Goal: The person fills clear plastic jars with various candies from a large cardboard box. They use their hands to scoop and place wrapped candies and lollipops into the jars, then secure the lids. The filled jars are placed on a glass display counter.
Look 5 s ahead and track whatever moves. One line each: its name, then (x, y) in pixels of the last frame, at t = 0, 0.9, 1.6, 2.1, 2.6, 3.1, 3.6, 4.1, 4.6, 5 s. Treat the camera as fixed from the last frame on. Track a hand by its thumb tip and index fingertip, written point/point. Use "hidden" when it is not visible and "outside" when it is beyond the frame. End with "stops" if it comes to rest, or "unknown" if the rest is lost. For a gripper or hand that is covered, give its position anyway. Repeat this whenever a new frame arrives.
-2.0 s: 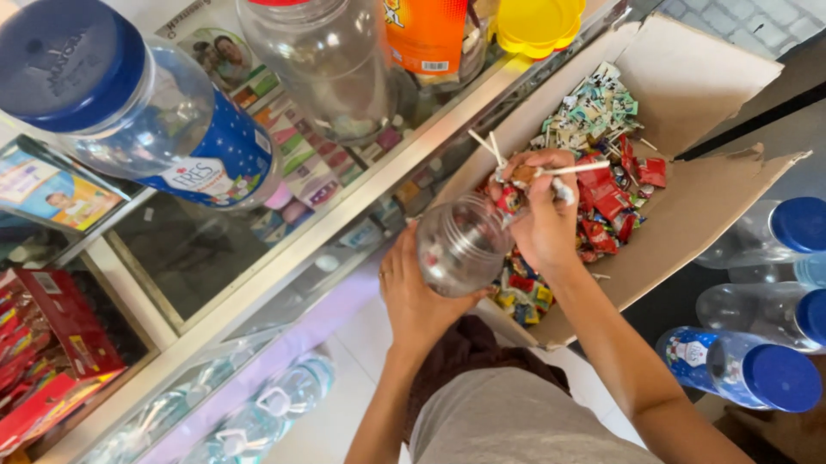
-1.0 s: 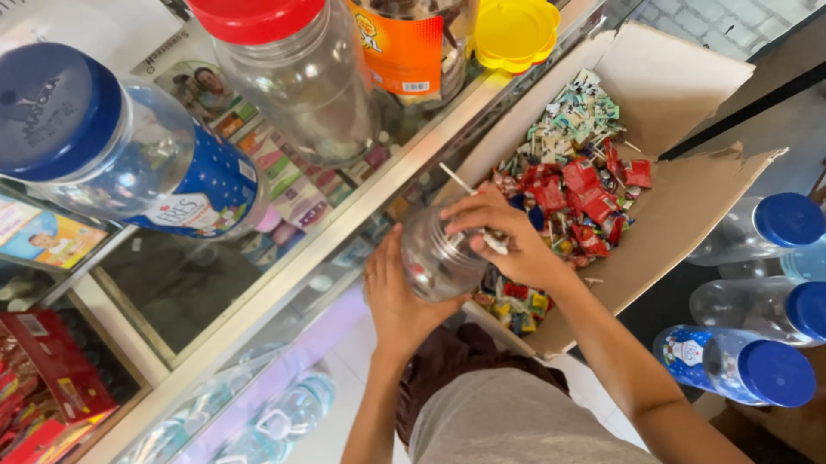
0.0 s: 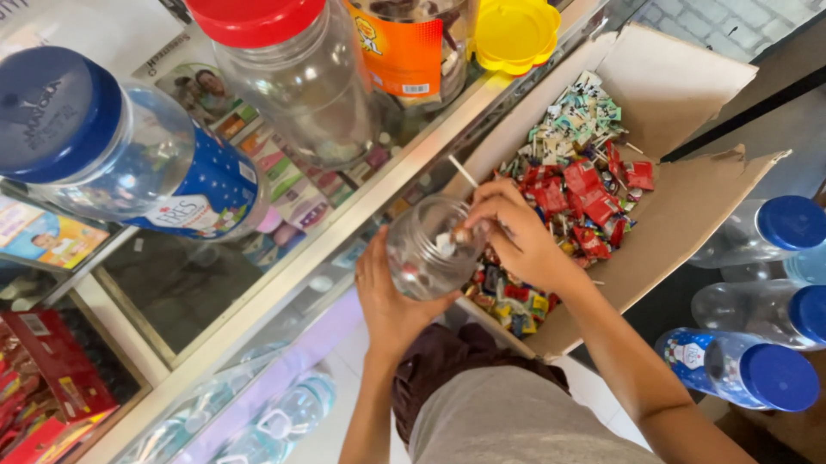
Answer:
clear plastic lollipop jar: (432, 249) (430, 255) (408, 248) (411, 242) (406, 241) (401, 240) (410, 242) (434, 246) (441, 247) (452, 244)
bunch of red and brown lollipops: (458, 232) (435, 248) (411, 249) (414, 243) (409, 243) (404, 243) (410, 241) hidden hidden hidden
bunch of green and red lollipops: hidden hidden hidden hidden hidden hidden (499, 213) (485, 217) (506, 237) (522, 248)
left hand: (456, 292)/(382, 228) (451, 296)/(379, 230) (442, 285)/(355, 238) (447, 278)/(358, 234) (445, 277)/(351, 237) (438, 274)/(347, 238) (441, 278)/(357, 232) (456, 280)/(388, 222) (462, 286)/(389, 223) (474, 282)/(400, 218)
right hand: (487, 231)/(469, 223) (449, 260)/(441, 207) (453, 254)/(447, 216) (449, 257)/(435, 234) (477, 239)/(452, 227) (447, 281)/(430, 270) (492, 227)/(487, 217) (476, 245)/(464, 218) (519, 229)/(517, 259) (550, 219)/(458, 216)

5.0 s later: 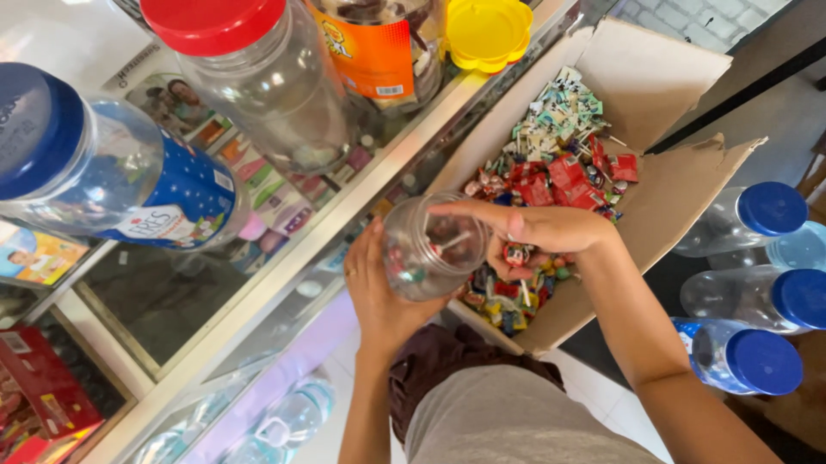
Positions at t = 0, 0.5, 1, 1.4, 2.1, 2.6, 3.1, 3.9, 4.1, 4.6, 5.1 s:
clear plastic lollipop jar: (431, 247) (429, 246) (415, 239) (409, 241) (405, 237) (415, 239) (406, 246) (403, 239) (402, 237) (417, 240) (418, 242)
bunch of green and red lollipops: (497, 250) (460, 226) (424, 245) (418, 248) (417, 244) hidden hidden hidden hidden hidden hidden
left hand: (456, 284)/(378, 224) (454, 281)/(376, 224) (444, 278)/(359, 219) (439, 281)/(350, 224) (439, 275)/(345, 222) (441, 272)/(357, 226) (439, 283)/(349, 237) (438, 278)/(343, 232) (439, 275)/(342, 230) (444, 273)/(360, 227) (447, 275)/(361, 230)
right hand: (519, 221)/(436, 219) (466, 260)/(443, 204) (495, 187)/(489, 174) (500, 219)/(502, 189) (513, 158)/(514, 150) (482, 179)/(474, 173) (463, 276)/(458, 260) (423, 263)/(415, 244) (428, 257)/(423, 240) (505, 187)/(502, 177) (483, 200)/(510, 146)

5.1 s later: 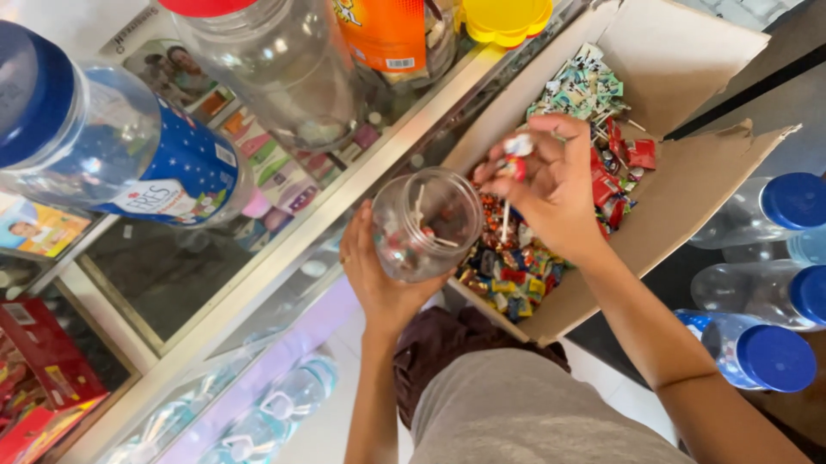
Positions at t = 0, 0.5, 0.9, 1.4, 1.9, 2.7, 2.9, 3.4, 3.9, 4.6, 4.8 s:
clear plastic lollipop jar: (425, 226) (427, 231) (428, 233) (483, 231) (501, 247) (497, 235) (504, 230) (519, 224) (517, 229) (471, 197) (411, 173)
blue screw lid: (520, 195) (520, 195) (520, 199) (559, 158) (530, 243) (533, 224) (529, 221) (546, 214) (547, 219) (489, 167) (417, 124)
red and white wrapped lollipops: (515, 162) (430, 224) (429, 224) (483, 221) hidden hidden hidden hidden hidden hidden hidden
left hand: (453, 261)/(366, 210) (450, 267)/(368, 213) (455, 271)/(366, 212) (499, 284)/(425, 195) (518, 298)/(470, 199) (513, 286)/(471, 193) (514, 282)/(465, 187) (531, 274)/(487, 177) (522, 280)/(488, 179) (498, 257)/(398, 159) (449, 247)/(318, 146)
right hand: (496, 185)/(530, 128) (517, 159)/(494, 144) (512, 229)/(521, 215) (592, 142)/(588, 127) (513, 213)/(502, 195) (509, 278)/(507, 180) (539, 250)/(576, 144) (550, 247)/(572, 148) (543, 273)/(512, 175) (502, 261)/(554, 129) (467, 242)/(486, 99)

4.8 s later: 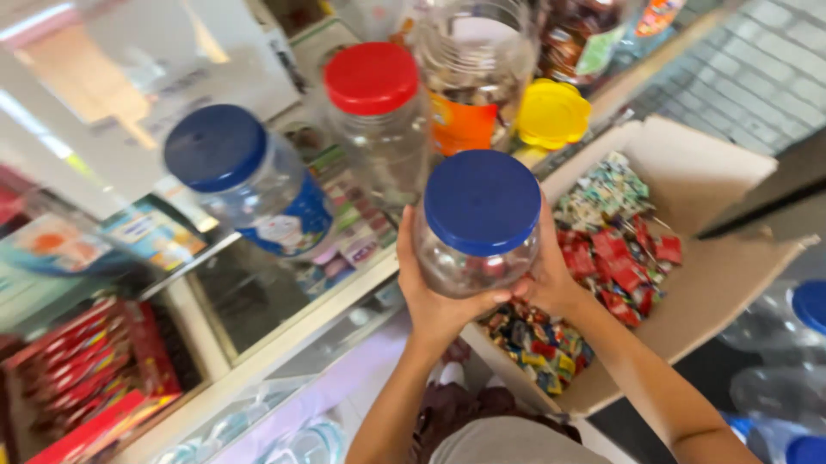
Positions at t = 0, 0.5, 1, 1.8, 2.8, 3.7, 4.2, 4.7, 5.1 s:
clear plastic lollipop jar: (476, 236) (396, 233) (365, 244) (390, 265) (359, 209) (319, 184) (333, 186) stops
blue screw lid: (481, 201) (381, 201) (345, 206) (322, 166) (335, 168) (293, 134) (310, 138) (259, 140) (288, 139)
blue-lidded jar with blue snowflake label: (258, 189) (258, 189) (258, 189) (258, 189) (226, 224) (210, 222) stops
left hand: (507, 295)/(407, 210) (432, 267)/(330, 210) (317, 263)/(266, 236) (373, 282)/(330, 228) (297, 230)/(182, 256) (390, 240)/(345, 224) (381, 239)/(324, 232) (385, 239)/(321, 238) (386, 261)/(322, 229)
right hand: (519, 294)/(534, 187) (442, 260)/(452, 176) (413, 288)/(426, 211) (480, 277)/(455, 189) (389, 265)/(415, 182) (412, 233)/(394, 205) (400, 229)/(401, 189) (400, 278)/(390, 246) (403, 262)/(428, 189)

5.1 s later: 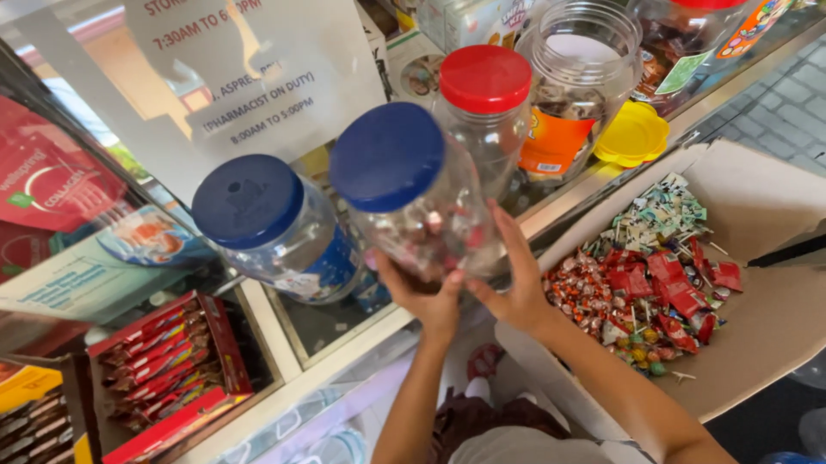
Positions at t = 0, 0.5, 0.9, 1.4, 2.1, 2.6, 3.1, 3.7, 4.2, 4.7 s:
clear plastic lollipop jar: (423, 206) (391, 204) stops
blue screw lid: (387, 156) (382, 151) (368, 165) stops
tall clear plastic jar: (485, 135) (485, 135) (485, 135) (485, 135) (481, 169) (486, 181) (594, 267) (595, 323) (550, 329) (527, 329)
red screw lid: (485, 79) (485, 79) (485, 79) (485, 79) (513, 144) (536, 189) (736, 273) (654, 287) (623, 269) (623, 269)
left hand: (450, 279)/(378, 240) (432, 247)/(358, 226) (460, 265)/(447, 257) (497, 236)/(475, 224) (523, 242)/(448, 219) (515, 222)/(441, 193) (617, 335)/(575, 269) (596, 391)/(522, 322) (561, 385)/(483, 331) (526, 399)/(480, 328)
right hand: (465, 281)/(498, 207) (439, 251)/(447, 207) (482, 239)/(487, 225) (507, 214)/(525, 177) (475, 206)/(537, 183) (480, 244)/(551, 152) (610, 360)/(645, 254) (640, 296)/(613, 279) (590, 300)/(590, 293) (521, 334)/(518, 321)

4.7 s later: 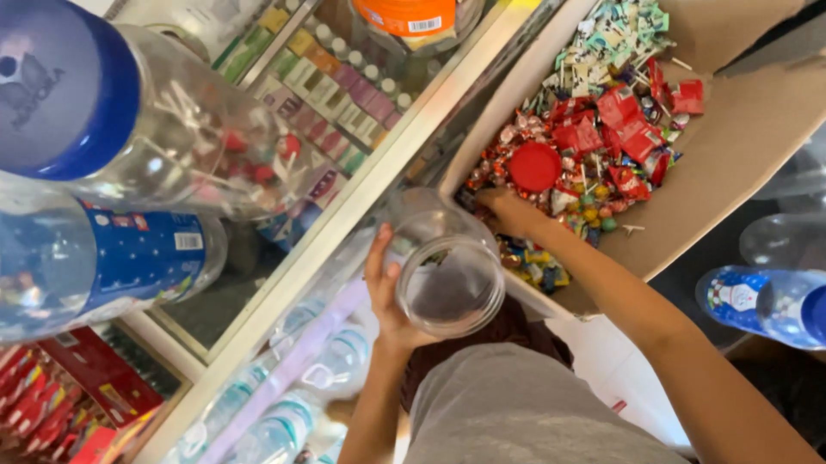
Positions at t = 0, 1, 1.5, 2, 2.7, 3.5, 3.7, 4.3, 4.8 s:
tall clear plastic jar: (441, 262) (434, 244) (441, 236) (442, 231) (462, 240) (545, 138) (543, 131) stops
dark wrapped candy bar: hidden hidden hidden (562, 177) (458, 235) hidden hidden hidden hidden
left hand: (470, 317)/(394, 265) (468, 307)/(371, 240) (472, 295)/(375, 224) (470, 298)/(379, 218) (483, 305)/(406, 232) (541, 198)/(514, 94) (539, 185)/(517, 89) stops
right hand: (483, 221)/(478, 208) (494, 216)/(479, 190) (487, 218)/(480, 205) (584, 171)/(569, 159) (525, 168)/(517, 161) (506, 216)/(499, 192) (494, 223)/(482, 210) (485, 226)/(486, 213) (481, 236)/(470, 205)

